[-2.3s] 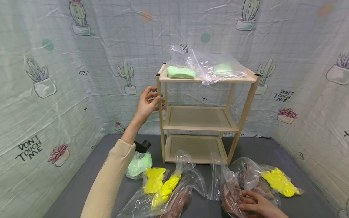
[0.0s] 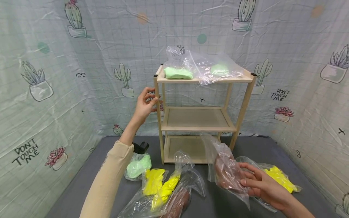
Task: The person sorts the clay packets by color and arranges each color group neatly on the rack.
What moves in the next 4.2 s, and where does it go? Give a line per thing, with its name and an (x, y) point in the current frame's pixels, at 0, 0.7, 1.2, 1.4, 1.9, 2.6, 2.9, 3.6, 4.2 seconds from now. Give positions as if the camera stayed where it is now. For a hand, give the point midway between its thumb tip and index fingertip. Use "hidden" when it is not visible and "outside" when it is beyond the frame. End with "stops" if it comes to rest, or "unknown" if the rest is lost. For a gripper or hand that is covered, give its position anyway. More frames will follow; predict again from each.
brown clay in clear bag: (227, 170) (222, 164) (215, 150) (214, 145) (207, 127) (196, 113) (190, 113) (179, 112) (174, 113)
right hand: (239, 170) (230, 162) (226, 150) (224, 145) (216, 129) (202, 116) (197, 115) (185, 114) (180, 114)

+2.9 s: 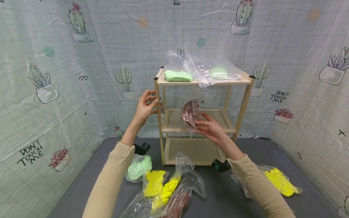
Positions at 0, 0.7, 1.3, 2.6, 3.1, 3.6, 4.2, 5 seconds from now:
brown clay in clear bag: (190, 114) (180, 114) (174, 115) (177, 116) stops
right hand: (197, 117) (185, 115) (180, 116) (183, 118) (185, 119) (188, 122) (188, 139) (186, 183)

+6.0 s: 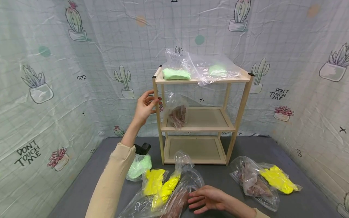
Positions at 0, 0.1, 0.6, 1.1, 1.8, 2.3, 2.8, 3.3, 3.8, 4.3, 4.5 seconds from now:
long brown clay in clear bag: (177, 205) (177, 205) (177, 205) (179, 202) (185, 200) (190, 200) (195, 196) (197, 194) (201, 191) (209, 188) (213, 185)
long yellow clay in clear bag: (166, 191) (166, 191) (166, 191) (167, 190) (173, 191) (175, 192) stops
right hand: (189, 197) (189, 197) (188, 198) (189, 194) (191, 192) (195, 190) (198, 185) (199, 183) (205, 181) (213, 172) (216, 168)

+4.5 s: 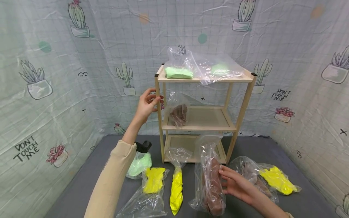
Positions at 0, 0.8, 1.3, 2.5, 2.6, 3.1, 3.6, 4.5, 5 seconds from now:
long brown clay in clear bag: (213, 185) (222, 168) (224, 151) (219, 125) (218, 124) (209, 117) (205, 113) stops
right hand: (216, 168) (228, 150) (231, 139) (224, 114) (222, 113) (217, 109) (211, 105) (210, 107) (210, 109)

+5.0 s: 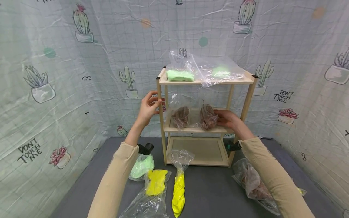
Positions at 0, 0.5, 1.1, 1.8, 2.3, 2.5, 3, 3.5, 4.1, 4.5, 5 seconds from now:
right hand: (212, 111) (214, 111) (212, 111) (212, 111) (215, 112) (216, 111) (222, 114) (225, 131) (231, 151) (238, 163) (251, 171)

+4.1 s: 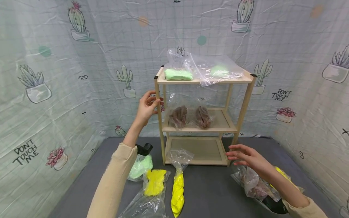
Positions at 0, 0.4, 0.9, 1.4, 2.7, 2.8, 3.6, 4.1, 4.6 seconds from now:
brown clay in crumpled clear bag: (254, 183) (254, 183) (254, 183) (254, 183) (249, 184) (247, 184) stops
right hand: (230, 150) (237, 162) (250, 170) (259, 173) (254, 178) (253, 178) (251, 181) (254, 178) (255, 175)

